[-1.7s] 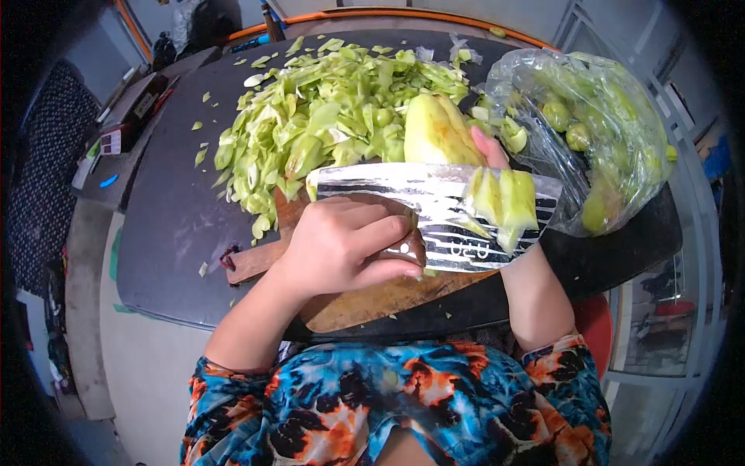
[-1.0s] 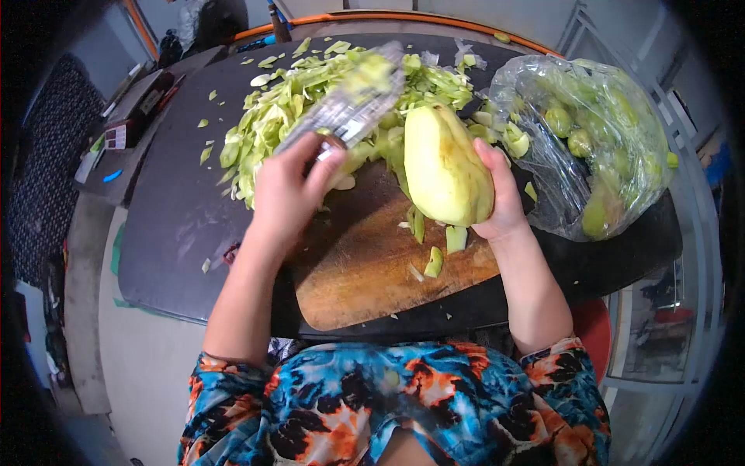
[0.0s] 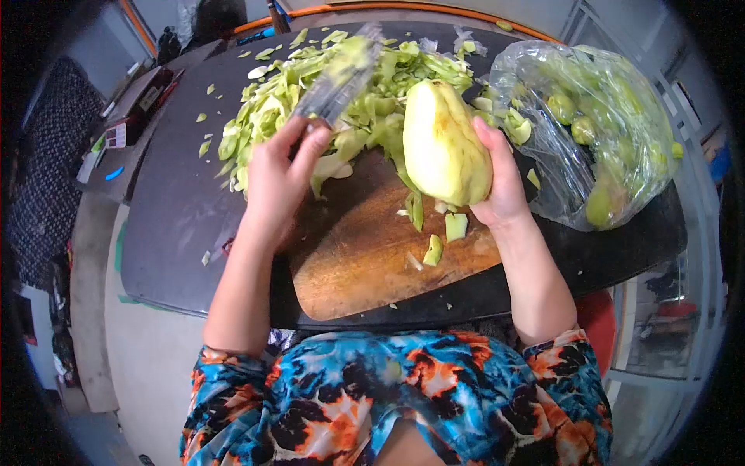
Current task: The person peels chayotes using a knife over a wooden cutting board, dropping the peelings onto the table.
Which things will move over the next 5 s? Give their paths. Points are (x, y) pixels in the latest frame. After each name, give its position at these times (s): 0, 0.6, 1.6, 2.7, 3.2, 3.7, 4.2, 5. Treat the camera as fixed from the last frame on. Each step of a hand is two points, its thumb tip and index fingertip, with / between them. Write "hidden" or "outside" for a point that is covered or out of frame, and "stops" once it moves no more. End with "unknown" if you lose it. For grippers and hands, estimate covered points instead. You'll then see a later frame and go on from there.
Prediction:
broad striped knife with wooden handle: (335, 87) (376, 135) (451, 201) (454, 207) (414, 160) (440, 187) (420, 168) (352, 91)
large pale green peeled chayote: (446, 143) (451, 159) (447, 131) (453, 129) (471, 102) (458, 118) (454, 104) (473, 119)
left hand: (327, 136)/(318, 144) (370, 178)/(354, 170) (422, 260)/(416, 216) (421, 268)/(417, 221) (395, 210)/(378, 185) (426, 244)/(411, 214) (406, 227)/(390, 190) (336, 146)/(327, 146)
right hand: (482, 116)/(438, 113) (481, 123)/(442, 114) (487, 123)/(434, 119) (495, 150)/(469, 106) (511, 116)/(476, 102) (490, 113)/(450, 108) (494, 117)/(467, 107) (517, 104)/(478, 94)

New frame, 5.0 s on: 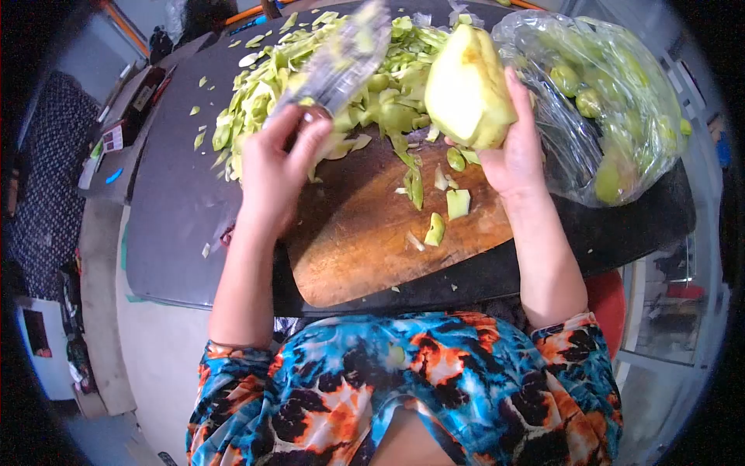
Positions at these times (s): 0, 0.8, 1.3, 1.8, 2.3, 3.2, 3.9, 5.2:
broad striped knife with wooden handle: (338, 68) (418, 152) (343, 76) (424, 155) (362, 62) (432, 179) (411, 146) (394, 134)
large pale green peeled chayote: (469, 89) (434, 87) (450, 114) (430, 89) (468, 108) (439, 108) (443, 89) (454, 65)
left hand: (324, 125)/(315, 127) (396, 218)/(381, 181) (330, 127)/(321, 133) (402, 215)/(386, 181) (347, 119)/(340, 123) (405, 238)/(399, 193) (392, 215)/(381, 178) (380, 190)/(367, 165)
right hand: (516, 71)/(473, 63) (482, 80)/(427, 80) (485, 81)/(442, 77) (469, 91)/(428, 88) (501, 96)/(468, 84) (487, 101)/(439, 97) (487, 106)/(440, 96) (513, 100)/(459, 78)

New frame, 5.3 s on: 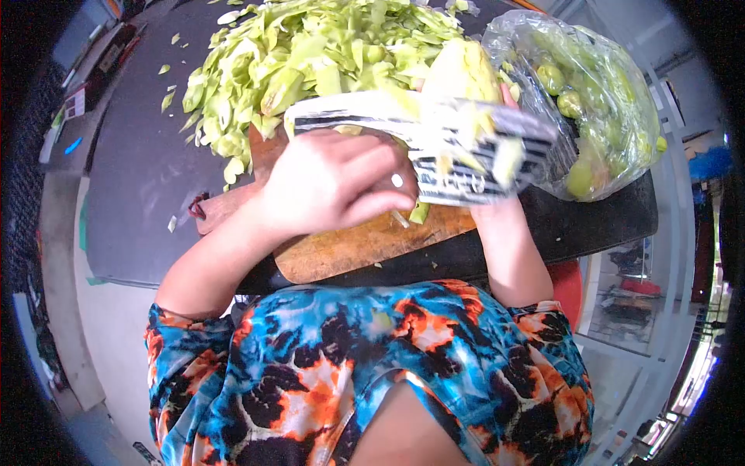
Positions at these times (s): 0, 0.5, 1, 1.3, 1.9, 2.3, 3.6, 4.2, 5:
broad striped knife with wooden handle: (431, 146) (447, 176) (404, 116) (384, 90) (398, 110) (397, 104) (431, 159) (406, 128) (341, 41)
large pale green peeled chayote: (463, 79) (460, 95) (479, 82) (479, 111) (469, 107) (465, 108) (446, 83) (459, 63) (457, 107)
left hand: (402, 213)/(394, 166) (410, 234)/(408, 190) (386, 171)/(369, 146) (364, 138)/(347, 120) (382, 150)/(362, 128) (372, 158)/(346, 143) (405, 228)/(391, 180) (386, 198)/(358, 162) (321, 88)/(312, 94)
right hand: (507, 92)/(453, 68) (499, 91)/(434, 73) (527, 97)/(472, 66) (516, 90)/(467, 68) (499, 94)/(443, 73) (506, 98)/(454, 70) (506, 94)/(443, 71) (499, 102)/(451, 80) (508, 94)/(436, 66)

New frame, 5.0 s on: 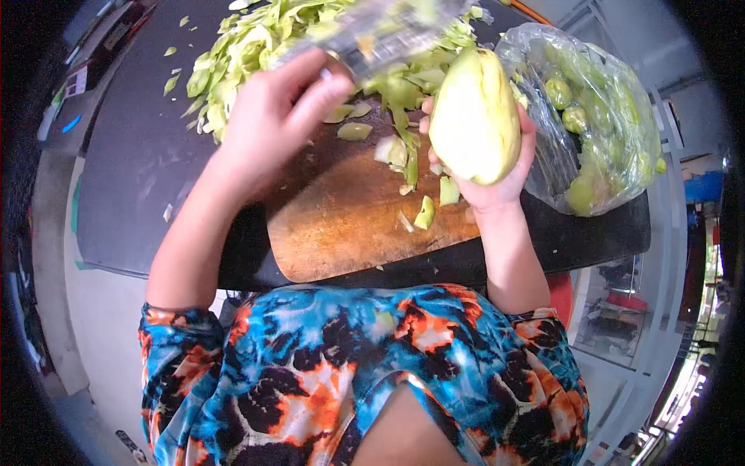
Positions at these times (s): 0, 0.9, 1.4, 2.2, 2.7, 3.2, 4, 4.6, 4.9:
broad striped knife with wooden handle: (367, 37) (306, 29) (442, 160) (379, 56) (404, 111) (392, 83) (456, 177) (437, 149) (397, 65)
large pale green peeled chayote: (475, 116) (479, 123) (467, 94) (477, 114) (481, 112) (486, 117) (483, 111) (496, 98) (499, 115)
left hand: (342, 83)/(329, 89) (300, 62)/(284, 62) (412, 228)/(392, 188) (353, 95)/(335, 100) (395, 164)/(365, 142) (371, 133)/(340, 124) (421, 241)/(414, 197) (414, 213)/(395, 173) (375, 121)/(352, 109)
right hand: (525, 109)/(458, 74) (532, 110)/(462, 75) (507, 101)/(451, 80) (529, 103)/(468, 75) (528, 112)/(478, 79) (511, 103)/(471, 79) (525, 108)/(453, 97) (541, 115)/(484, 87) (544, 108)/(491, 84)

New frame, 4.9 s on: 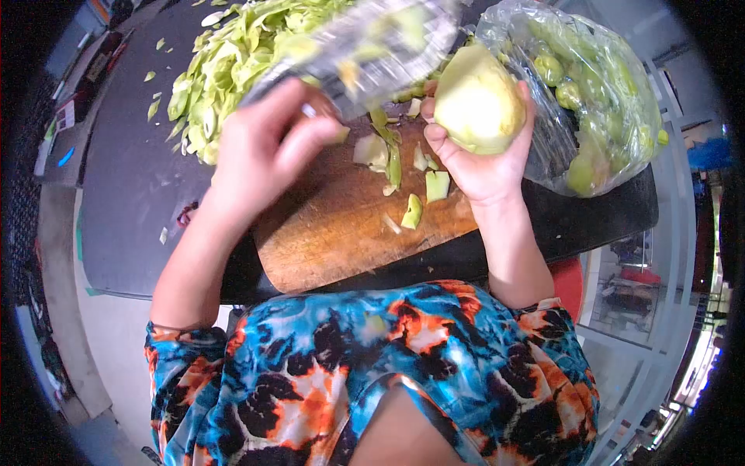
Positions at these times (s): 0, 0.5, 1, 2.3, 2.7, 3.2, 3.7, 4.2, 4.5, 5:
broad striped knife with wooden handle: (355, 64) (411, 147) (368, 80) (336, 56) (434, 178) (433, 173) (441, 167) (414, 162) (421, 173) (420, 168)
large pale green peeled chayote: (478, 100) (463, 75) (484, 95) (468, 95) (464, 97) (477, 96) (449, 94) (460, 88) stops
left hand: (338, 127)/(316, 116) (390, 221)/(365, 179) (348, 138)/(327, 130) (328, 115)/(308, 113) (399, 244)/(386, 198) (403, 243)/(387, 193) (418, 238)/(396, 190) (388, 231)/(363, 190) (392, 239)/(373, 197) (392, 236)/(371, 195)
right hand: (527, 87)/(465, 68) (513, 93)/(450, 70) (538, 94)/(481, 56) (524, 88)/(456, 62) (511, 87)/(436, 77) (526, 95)/(450, 82) (503, 101)/(447, 79) (505, 90)/(433, 82) (507, 87)/(437, 73) (504, 88)/(433, 73)

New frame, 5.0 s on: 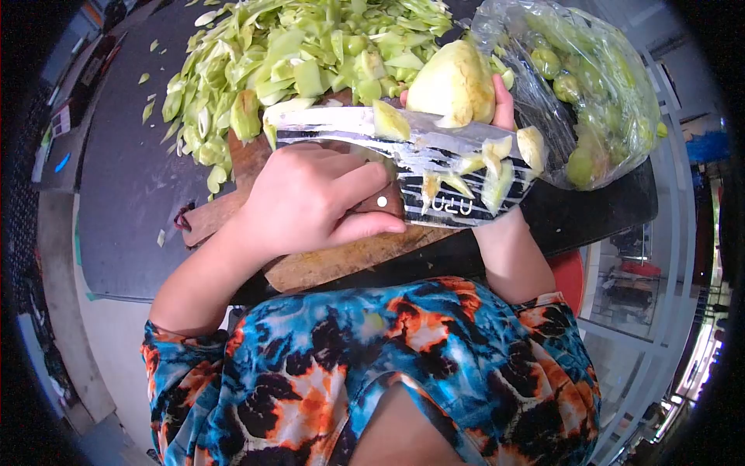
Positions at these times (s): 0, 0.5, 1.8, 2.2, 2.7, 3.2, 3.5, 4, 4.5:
broad striped knife with wooden handle: (417, 163) (419, 163) (415, 157) (321, 54) (409, 156) (308, 33) (401, 141) (400, 132) (259, 23)
large pale green peeled chayote: (453, 85) (454, 83) (450, 77) (477, 92) (457, 72) (459, 92) (436, 62) (413, 63) (436, 109)
left hand: (390, 233)/(367, 192) (397, 231)/(371, 192) (401, 224)/(374, 191) (311, 100)/(292, 98) (392, 229)/(364, 192) (292, 91)/(277, 96) (376, 212)/(348, 183) (381, 209)/(346, 170) (250, 61)/(249, 73)
right hand: (501, 81)/(429, 67) (512, 85)/(435, 64) (501, 81)/(427, 62) (538, 84)/(465, 56) (512, 78)/(436, 55) (519, 75)/(434, 54) (493, 80)/(427, 63) (450, 108)/(418, 98) (492, 78)/(404, 73)

